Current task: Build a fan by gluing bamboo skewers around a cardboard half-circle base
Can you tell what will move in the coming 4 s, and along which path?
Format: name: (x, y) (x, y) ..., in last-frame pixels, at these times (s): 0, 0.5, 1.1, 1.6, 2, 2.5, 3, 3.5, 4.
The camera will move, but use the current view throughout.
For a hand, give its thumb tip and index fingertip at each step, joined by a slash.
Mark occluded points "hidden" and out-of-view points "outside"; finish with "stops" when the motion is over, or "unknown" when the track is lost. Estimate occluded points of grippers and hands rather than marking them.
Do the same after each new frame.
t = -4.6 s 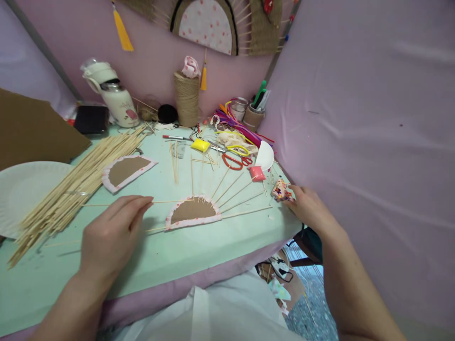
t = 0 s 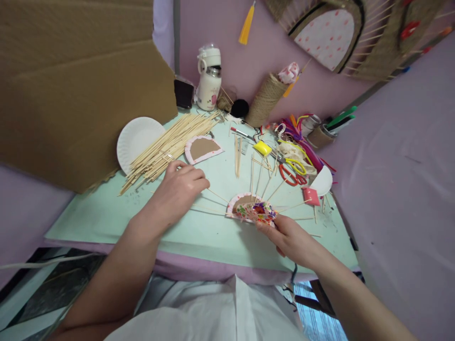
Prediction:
floral-patterned hot glue gun: (256, 211) (300, 217) (365, 232) (363, 238) (345, 231) (345, 239) stops
bamboo skewer: (198, 186) (200, 188) (202, 190) (202, 192) (203, 194) (203, 196) stops
left hand: (201, 185)/(206, 191) (204, 187)/(211, 196) (202, 186)/(208, 194) (207, 191)/(210, 199) (210, 193)/(210, 201) (209, 196)/(213, 201) (208, 196)/(214, 205) (206, 196)/(211, 207) (204, 196)/(210, 205)
right hand: (256, 220)/(265, 234) (292, 228)/(305, 247) (347, 237)/(353, 260) (349, 239)/(350, 248) (343, 235)/(345, 232) (289, 233)/(286, 220) (244, 217)/(240, 211) (246, 220)/(239, 218) (243, 227)/(239, 225)

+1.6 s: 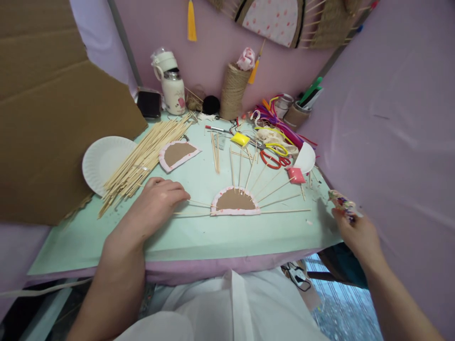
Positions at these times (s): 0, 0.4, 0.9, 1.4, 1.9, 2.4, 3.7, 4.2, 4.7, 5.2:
floral-patterned hot glue gun: (346, 206) (331, 202) (332, 209) stops
right hand: (334, 209)/(337, 218) (330, 206)/(334, 203) (270, 217)/(266, 206) (225, 212)/(220, 208) (229, 215)/(223, 214) (225, 222)/(222, 222) (217, 236)/(211, 237) (219, 232)/(214, 229) stops

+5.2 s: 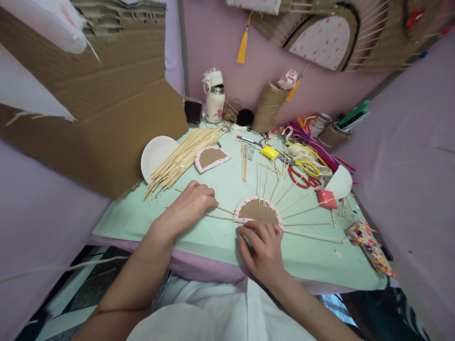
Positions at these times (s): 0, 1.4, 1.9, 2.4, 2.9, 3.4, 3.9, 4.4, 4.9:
right hand: (242, 235)/(239, 231) (243, 233)/(240, 230) (243, 233)/(240, 230) (243, 233)/(240, 231) (243, 233)/(240, 231) (243, 233)/(239, 230) (248, 229)/(242, 222) stops

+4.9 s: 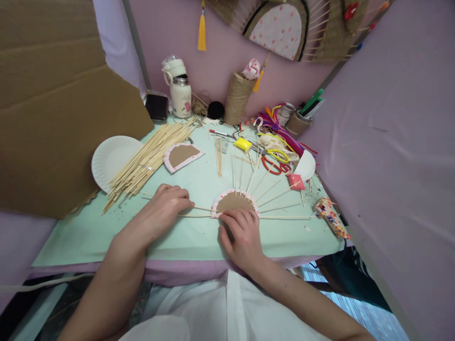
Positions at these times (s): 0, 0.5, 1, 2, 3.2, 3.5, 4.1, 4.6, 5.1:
left hand: (188, 205)/(194, 214) (191, 202)/(195, 205) (200, 205)/(203, 207) (210, 206)/(199, 212) (206, 207)/(198, 213) stops

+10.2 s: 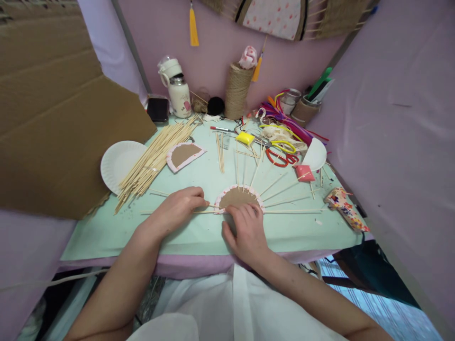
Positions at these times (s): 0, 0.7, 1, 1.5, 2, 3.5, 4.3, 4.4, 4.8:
left hand: (206, 205)/(201, 211) (206, 203)/(200, 210) (206, 203)/(200, 210) (205, 204)/(201, 211) (200, 204)/(206, 208) (199, 202)/(205, 200) (195, 201)/(202, 206) stops
right hand: (228, 221)/(224, 212) (228, 220)/(225, 213) (227, 220)/(224, 213) (227, 220)/(225, 213) (228, 220)/(224, 213) (228, 222)/(225, 215) (308, 167)/(309, 165) (314, 165)/(314, 165) (300, 171)/(308, 174)

